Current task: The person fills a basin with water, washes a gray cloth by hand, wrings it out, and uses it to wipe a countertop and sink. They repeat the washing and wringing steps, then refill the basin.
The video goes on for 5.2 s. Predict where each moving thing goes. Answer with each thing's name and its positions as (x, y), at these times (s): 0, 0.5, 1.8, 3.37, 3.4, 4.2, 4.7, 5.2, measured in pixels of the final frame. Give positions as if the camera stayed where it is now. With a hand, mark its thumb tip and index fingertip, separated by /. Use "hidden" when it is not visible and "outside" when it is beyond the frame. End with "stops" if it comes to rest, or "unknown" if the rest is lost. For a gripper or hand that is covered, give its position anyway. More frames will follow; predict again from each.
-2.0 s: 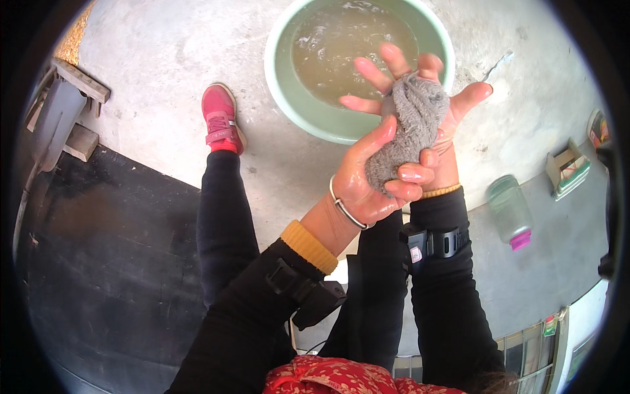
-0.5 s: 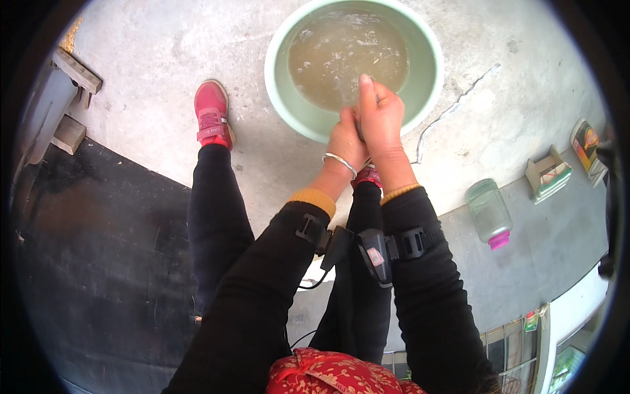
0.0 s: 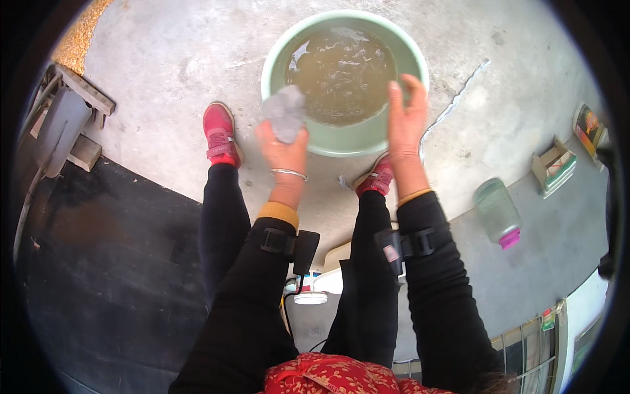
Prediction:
gray cloth: (285, 111) (261, 117) hidden outside outside outside outside (305, 391)
light green plastic basin: (345, 83) (345, 83) outside outside outside (290, 391) (282, 386) (273, 381)
left hand: (301, 126)/(279, 114) (280, 114)/(270, 109) unknown
right hand: (392, 85)/(402, 80) (426, 79)/(423, 77) (540, 377)/(559, 355) unknown

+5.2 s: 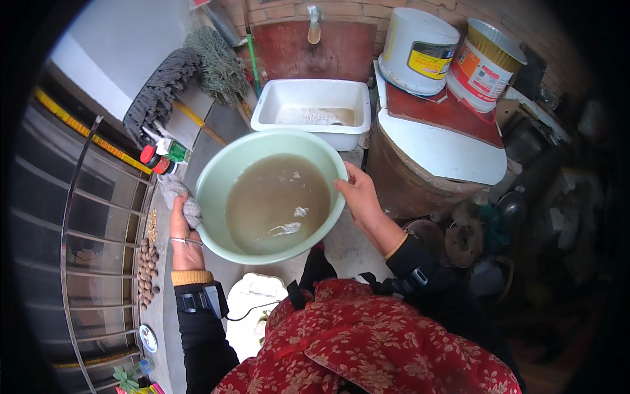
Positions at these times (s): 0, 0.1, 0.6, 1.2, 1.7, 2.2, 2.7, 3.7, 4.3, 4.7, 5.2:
gray cloth: (179, 198) (180, 174) (191, 94) (212, 62) (251, 35) (280, 24) (220, 58) (424, 128) (453, 163) stops
light green plastic basin: (271, 196) (267, 178) (253, 122) (252, 113) (263, 99) (276, 86) (271, 97) (296, 114) (297, 123) (266, 138) (262, 134)
left hand: (183, 194)/(187, 187) (184, 170)/(187, 166) (191, 99)/(194, 100) (201, 68)/(206, 71) (240, 38)/(245, 41) (275, 24)/(279, 30) (211, 65)/(220, 68) (416, 136)/(409, 123) (270, 115)/(248, 95) (228, 175)/(239, 179) (233, 176)/(241, 177)
right hand: (334, 183)/(330, 166) (329, 167)/(325, 153) (307, 131)/(306, 124) (299, 131)/(294, 131) (298, 135)/(295, 136) (294, 131)/(295, 131) (318, 122)/(316, 120) (332, 118)/(329, 111) (338, 133)/(347, 123) (306, 131)/(310, 117) (309, 127)/(316, 119)

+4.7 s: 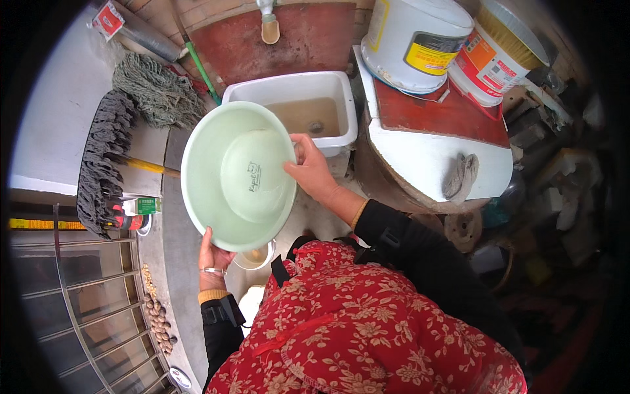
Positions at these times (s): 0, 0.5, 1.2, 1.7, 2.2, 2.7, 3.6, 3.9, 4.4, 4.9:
light green plastic basin: (239, 175) (233, 166) (272, 122) (280, 115) (282, 114) stops
left hand: (208, 226)/(221, 220) (214, 221)/(223, 216) (250, 164)/(257, 159) (266, 154)/(270, 151) (268, 154)/(271, 154) (268, 154)/(270, 155) (267, 154)/(270, 154) (267, 152)/(271, 152) (273, 151)/(274, 148) (282, 161)/(282, 155)
right hand: (285, 164)/(288, 142) (287, 151)/(294, 136) (257, 3)/outside outside outside outside outside (259, 2)/outside (281, 20)/(303, 4) (359, 131)/(374, 128)

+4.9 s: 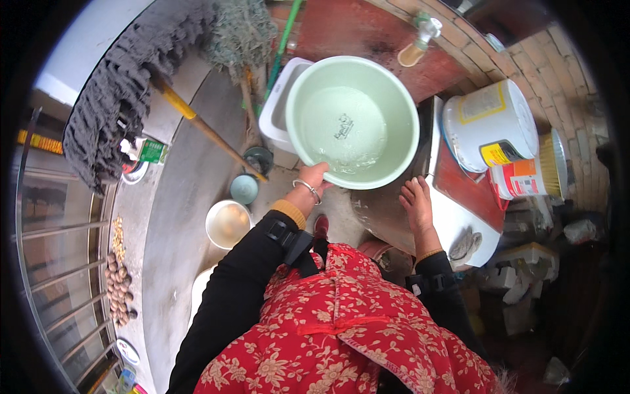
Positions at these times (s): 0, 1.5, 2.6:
light green plastic basin: (352, 122) (339, 120) (298, 87)
left hand: (328, 167)/(325, 159) (235, 212)/(241, 209) (279, 105)/(238, 67)
right hand: (415, 179)/(419, 177) (383, 166)/(380, 162) (317, 143)/(311, 141)

